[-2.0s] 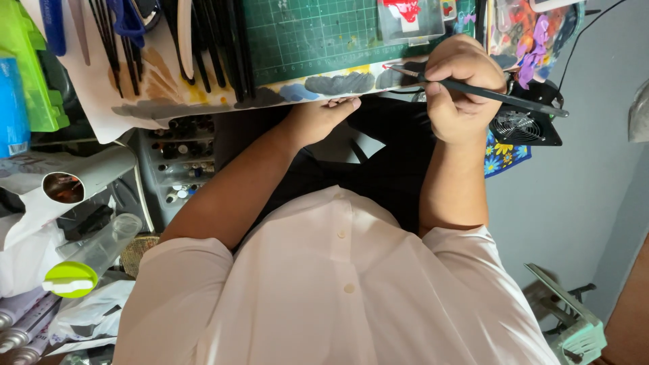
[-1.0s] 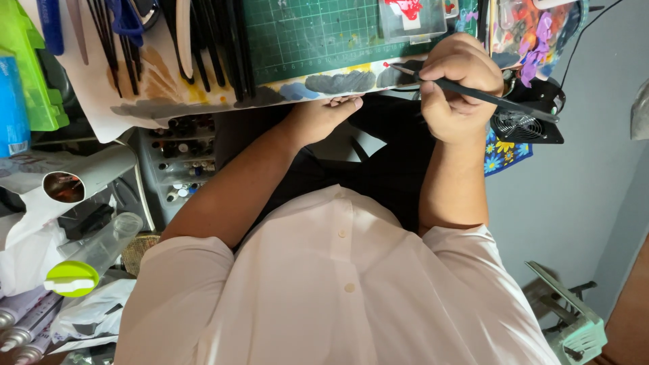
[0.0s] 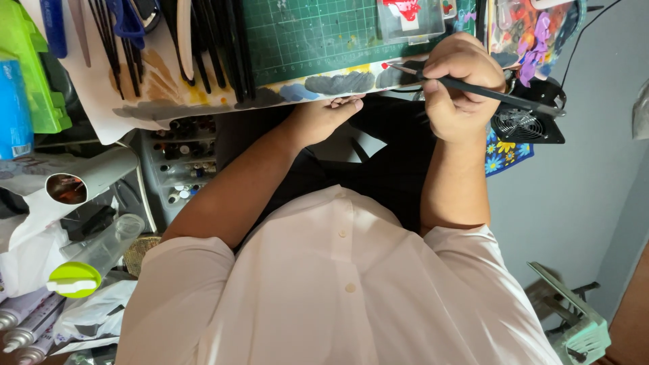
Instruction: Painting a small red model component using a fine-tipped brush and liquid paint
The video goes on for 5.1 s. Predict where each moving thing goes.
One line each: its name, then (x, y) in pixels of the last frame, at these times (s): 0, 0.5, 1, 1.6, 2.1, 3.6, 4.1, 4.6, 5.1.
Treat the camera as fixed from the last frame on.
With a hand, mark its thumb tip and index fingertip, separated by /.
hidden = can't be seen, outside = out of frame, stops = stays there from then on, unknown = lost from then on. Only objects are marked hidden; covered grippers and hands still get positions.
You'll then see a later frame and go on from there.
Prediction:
black fine-tipped paintbrush: (477, 90) (475, 91) (474, 91) (483, 88) (526, 67) (503, 81) (545, 235) (540, 333) (531, 361)
small red figure head: hidden hidden hidden hidden outside hidden (434, 157) (451, 220) (450, 228)
left hand: (359, 103)/(366, 93) (359, 101)/(366, 93) (359, 103)/(366, 92) (360, 105)/(364, 103) (360, 106)/(363, 105) outside (439, 171)/(462, 138) (446, 238)/(468, 207) (444, 245)/(466, 216)
right hand: (428, 75)/(428, 75) (425, 74)/(425, 76) (424, 76)/(424, 74) (438, 73)/(437, 74) (503, 59)/(496, 56) (501, 66)/(495, 51) (535, 244)/(556, 223) (507, 317)/(522, 300) (492, 331)/(502, 312)

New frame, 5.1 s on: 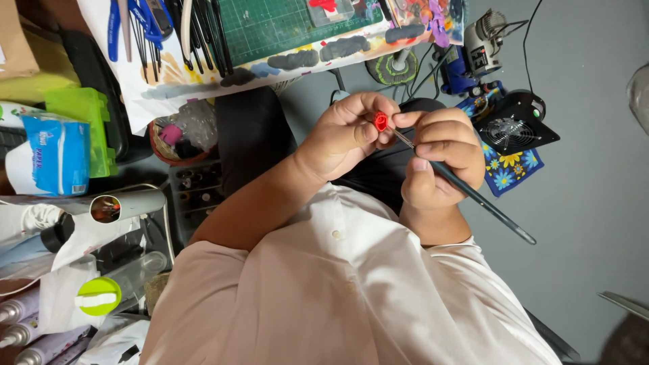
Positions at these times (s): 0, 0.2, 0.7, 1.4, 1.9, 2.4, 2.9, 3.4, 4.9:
black fine-tipped paintbrush: (458, 184) (459, 183) (460, 181) (455, 178) (452, 179) (452, 179) (451, 177) (453, 176) (456, 168)
right hand: (411, 159)/(422, 151) (409, 153)/(416, 147) (409, 147)/(411, 144) (404, 143)/(406, 141) (401, 144)/(404, 140) (400, 143)/(404, 141) (401, 141)/(404, 139) (400, 144)/(402, 140) (401, 136)/(403, 136)

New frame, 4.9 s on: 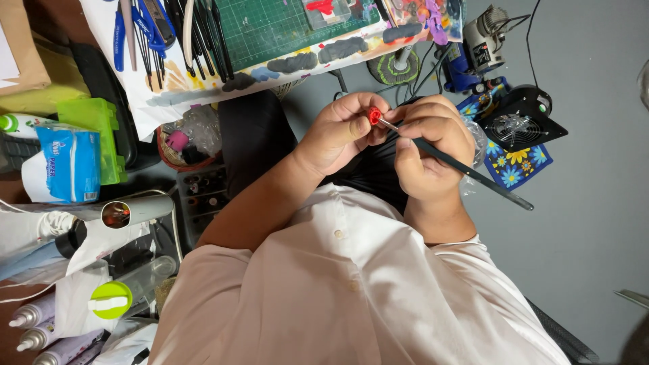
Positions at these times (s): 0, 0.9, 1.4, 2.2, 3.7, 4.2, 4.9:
black fine-tipped paintbrush: (454, 163) (453, 161) (457, 154) (491, 144) (472, 172) (469, 170) (477, 151)
small red figure head: (374, 116) (375, 115) (371, 111) (377, 131) (378, 138) (377, 136) (376, 129)
left hand: (370, 122)/(383, 107) (370, 121)/(383, 105) (368, 118)/(382, 103) (382, 140)/(380, 121) (382, 149)/(380, 129) (383, 147)/(382, 126) (383, 140)/(378, 118)
right hand: (399, 133)/(400, 133) (397, 129)/(398, 130) (405, 130)/(408, 126) (447, 143)/(438, 133) (412, 156)/(409, 145) (411, 150)/(409, 141) (437, 142)/(435, 131)

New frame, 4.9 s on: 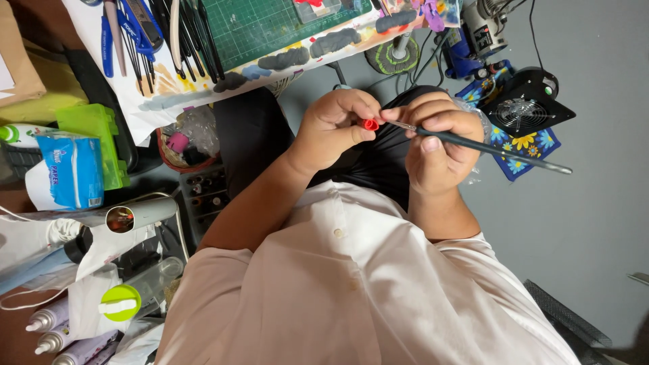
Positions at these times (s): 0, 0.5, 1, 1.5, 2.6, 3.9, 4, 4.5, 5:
black fine-tipped paintbrush: (474, 145) (458, 179) (437, 187) (430, 185) (431, 183) (468, 134) (467, 126) (427, 108) (427, 106)
small red figure head: (370, 125) (372, 126) (371, 125) (371, 122) (370, 122) (360, 107) (346, 91) outside outside
left hand: (378, 135)/(371, 113) (378, 120)/(370, 125) (377, 117)/(369, 125) (375, 116)/(368, 122) (376, 117)/(368, 122) (369, 109)/(360, 102) (353, 93)/(348, 87) (297, 5)/outside outside
right hand: (431, 137)/(429, 125) (409, 161)/(415, 155) (394, 156)/(396, 152) (390, 151)/(388, 146) (391, 151)/(390, 145) (431, 116)/(439, 113) (433, 110)/(436, 105) (403, 99)/(402, 98) (405, 98)/(405, 97)

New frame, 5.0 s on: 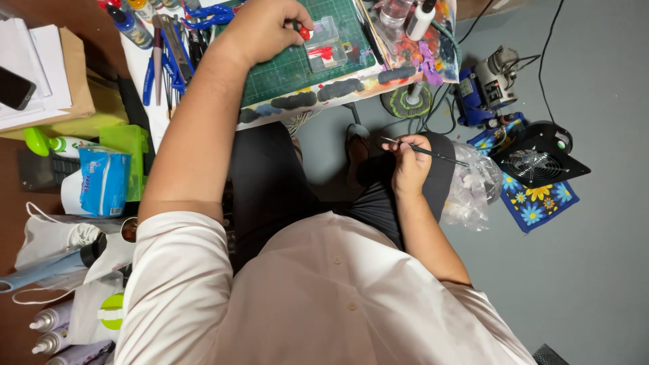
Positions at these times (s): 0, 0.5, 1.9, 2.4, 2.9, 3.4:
black fine-tipped paintbrush: (425, 152) (426, 152) (416, 140) (413, 142) (413, 140) (419, 148)
small red figure head: (304, 33) (304, 35) (299, 44) (273, 35) (265, 43) (258, 50)
left hand: (298, 40)/(310, 30) (298, 42)/(311, 33) (303, 54)/(304, 36) (276, 41)/(279, 30) (253, 58)/(261, 52) (108, 4)/(105, 4)
right hand: (404, 143)/(404, 142) (405, 143)/(404, 142) (399, 136)/(399, 138) (398, 138)/(399, 139) (397, 136)/(402, 137) (395, 137)/(392, 132)

